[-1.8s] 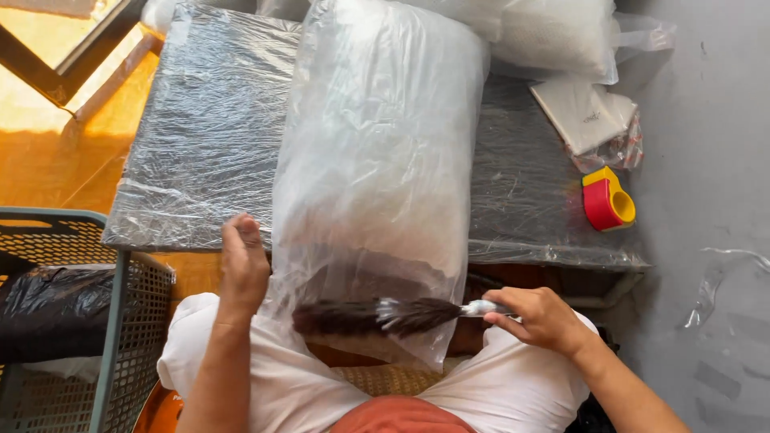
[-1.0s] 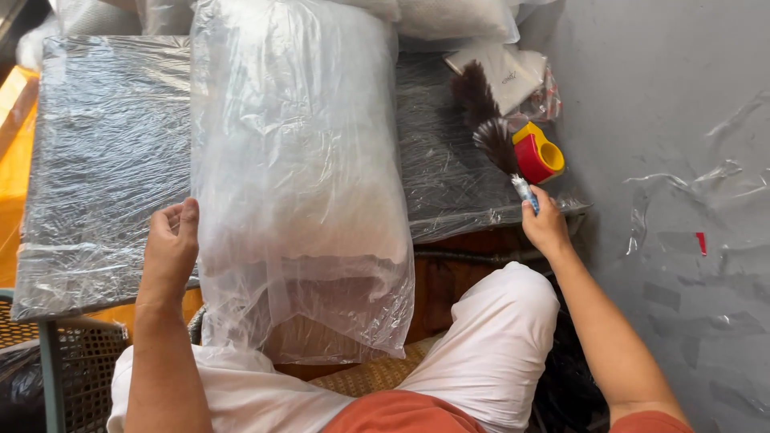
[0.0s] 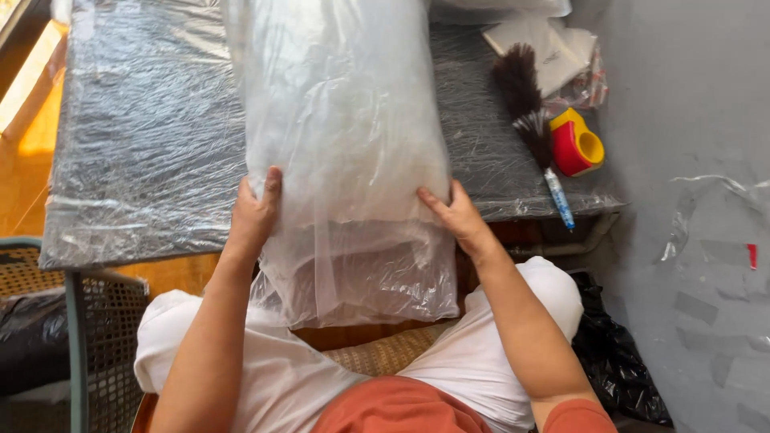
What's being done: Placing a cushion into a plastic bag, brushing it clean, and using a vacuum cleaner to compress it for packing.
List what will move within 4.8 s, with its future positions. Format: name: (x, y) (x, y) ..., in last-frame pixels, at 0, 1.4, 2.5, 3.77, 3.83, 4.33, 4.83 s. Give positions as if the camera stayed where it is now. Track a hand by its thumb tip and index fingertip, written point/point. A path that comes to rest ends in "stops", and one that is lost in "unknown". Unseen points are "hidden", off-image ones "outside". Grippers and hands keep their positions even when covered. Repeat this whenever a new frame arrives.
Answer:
white cushion in clear plastic bag: (346, 132) (338, 156) (347, 152) (330, 168) (346, 165) (352, 166) (340, 174)
grey vacuum hose with nozzle: (587, 245) (587, 245) (587, 245) (587, 245) (603, 239) (605, 248) (615, 245)
left hand: (277, 165)/(268, 183) (378, 307)/(386, 279) (307, 250)/(314, 225) (391, 335)/(394, 304) (416, 333)/(418, 276) (438, 266)/(467, 219) (468, 213)/(442, 212)
right hand: (413, 190)/(430, 181) (410, 262)/(408, 265) (443, 271)/(470, 222) (601, 240)/(618, 245) (595, 239)/(617, 245) (598, 237)/(620, 244) (594, 232)/(617, 234)

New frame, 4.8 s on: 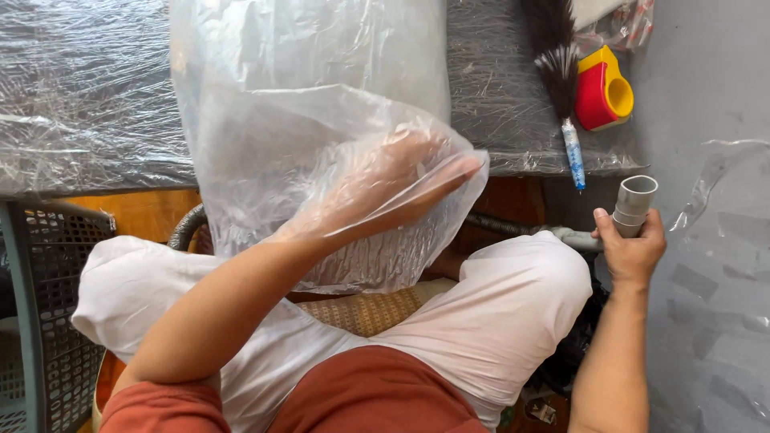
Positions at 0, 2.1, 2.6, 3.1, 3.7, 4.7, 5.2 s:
white cushion in clear plastic bag: (319, 114) (317, 118) (320, 119) (315, 123) (320, 130) (320, 88) (337, 104)
grey vacuum hose with nozzle: (623, 229) (435, 213) (444, 216) (439, 212) (422, 212) (427, 212) (442, 225)
left hand: (466, 178)/(435, 174) (384, 192)/(403, 184) (380, 207)/(409, 193) (399, 209)/(397, 209) (397, 206)/(390, 221) (232, 98)/(227, 119) (257, 124)/(245, 129)
right hand: (598, 210)/(623, 215) (412, 208)/(447, 186) (419, 209)/(454, 184) (419, 204)/(456, 179) (413, 205)/(444, 180) (403, 187)/(436, 149) (425, 195)/(463, 173)

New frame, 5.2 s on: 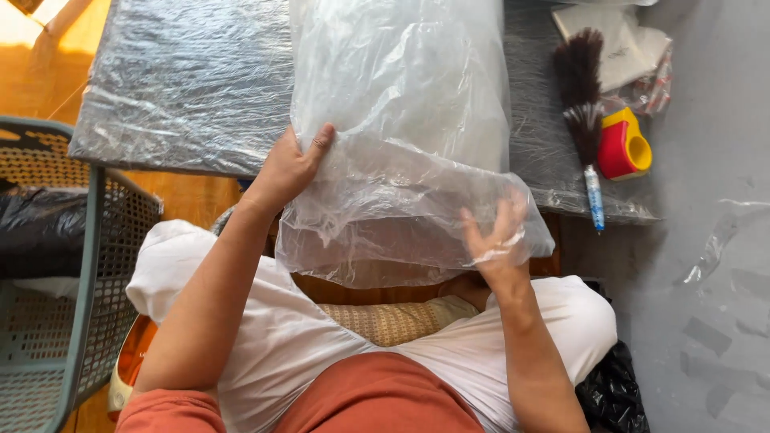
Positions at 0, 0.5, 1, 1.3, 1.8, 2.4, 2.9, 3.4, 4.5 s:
white cushion in clear plastic bag: (399, 120) (389, 132) (385, 137) (383, 133) (381, 128) (389, 133) (383, 133) stops
grey vacuum hose with nozzle: (491, 229) (420, 241) (355, 271) (364, 261) (385, 261) (379, 252) (377, 259) (373, 269) (354, 264)
left hand: (338, 125)/(319, 130) (354, 311)/(351, 287) (320, 226)/(287, 192) (312, 222)/(302, 215) (318, 233)/(332, 225) (329, 211)/(326, 210) (312, 213)/(314, 214) (310, 213)/(312, 213) (322, 219)/(314, 221)
right hand: (460, 213)/(498, 197) (390, 244)/(412, 213) (325, 282)/(339, 264) (334, 261)/(341, 227) (365, 260)/(370, 230) (353, 263)/(360, 240) (342, 257)/(348, 238) (347, 268)/(352, 260) (342, 255)/(327, 247)

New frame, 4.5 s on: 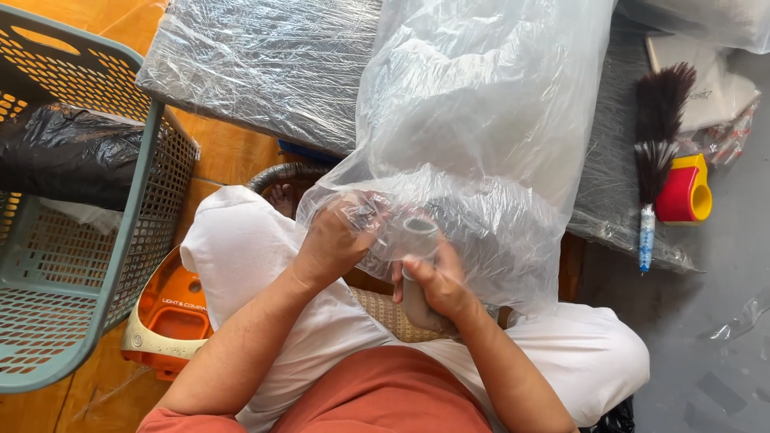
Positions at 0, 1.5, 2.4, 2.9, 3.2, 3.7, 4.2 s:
grey vacuum hose with nozzle: (416, 267) (398, 272) (399, 271) (400, 284) stops
left hand: (389, 213)/(378, 213) (388, 218)/(378, 224) (405, 236)/(399, 209) (408, 237)/(400, 206) (407, 233)/(401, 205) (404, 234)/(396, 221) (396, 219)/(389, 210)
right hand: (408, 256)/(389, 243) (403, 227)/(413, 210) (413, 223)/(410, 236) (414, 214)/(435, 185) (431, 206)/(443, 197) (410, 225)/(418, 205) (411, 240)/(411, 225)

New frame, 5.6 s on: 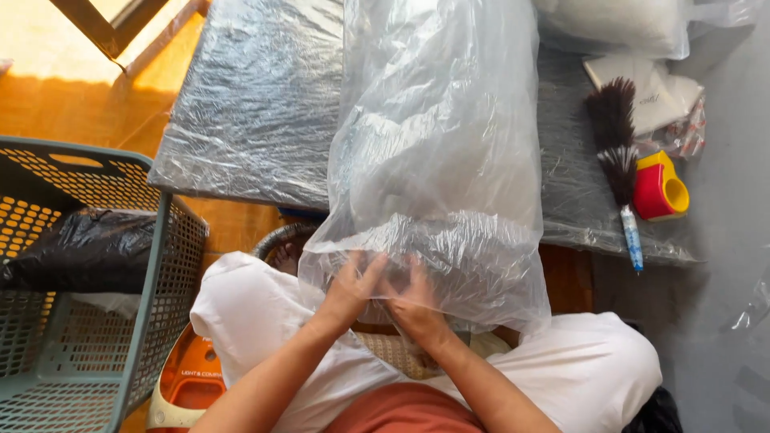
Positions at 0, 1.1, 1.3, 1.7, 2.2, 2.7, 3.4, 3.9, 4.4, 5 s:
white cushion in clear plastic bag: (436, 154) (443, 161) (443, 162) (443, 169) (450, 161) (447, 166) (458, 172) (453, 180) (448, 177) (450, 174)
grey vacuum hose with nozzle: (398, 295) (396, 307) (401, 311) (395, 305) (404, 315) (409, 317) (414, 319) (415, 321) (419, 316) (426, 313)
left hand: (386, 263)/(370, 253) (386, 258)/(375, 243) (388, 302)/(377, 274) (347, 187)/(302, 181) (410, 227)/(398, 233) (404, 221)/(401, 232) (413, 221)/(399, 221) (409, 219)/(400, 223) (433, 244)/(411, 234) (428, 239)/(407, 234)
right hand: (375, 282)/(387, 258) (396, 268)/(389, 253) (399, 251)/(393, 241) (394, 237)/(374, 232) (396, 232)/(382, 237) (396, 271)/(401, 286) (449, 293)/(439, 326) (440, 270)/(438, 271) (416, 286)/(418, 274) (475, 272)/(492, 254)

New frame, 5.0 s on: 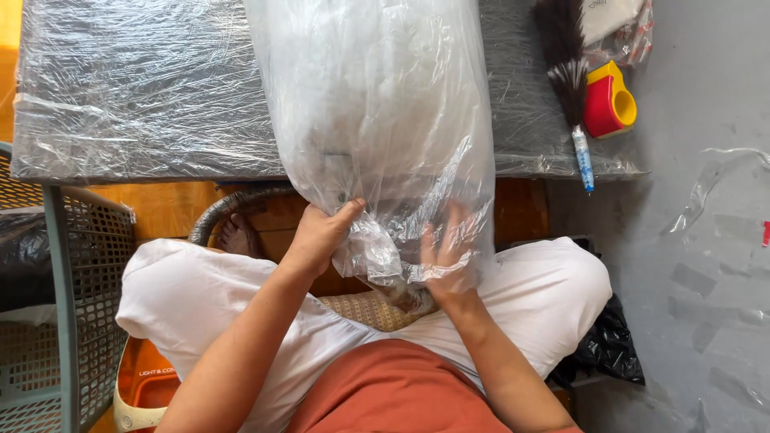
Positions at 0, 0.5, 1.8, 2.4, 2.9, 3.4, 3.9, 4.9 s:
white cushion in clear plastic bag: (383, 120) (379, 110) (383, 116) (374, 113) (375, 105) (366, 96) stops
grey vacuum hose with nozzle: (380, 279) (380, 276) (377, 277) (374, 278) (378, 276) (385, 275) (383, 251) (397, 271)
left hand: (368, 201)/(348, 196) (372, 202)/(354, 198) (374, 205)/(356, 200) (366, 205)/(349, 196) (367, 202)/(354, 194) (367, 203)/(354, 197) (393, 196)/(356, 181) (377, 207)/(359, 186)
right hand: (427, 226)/(442, 204) (424, 204)/(446, 187) (431, 219)/(445, 198) (504, 201)/(539, 189) (418, 226)/(410, 205) (390, 198)/(376, 201) (360, 233)/(369, 233) (383, 208)/(382, 227)

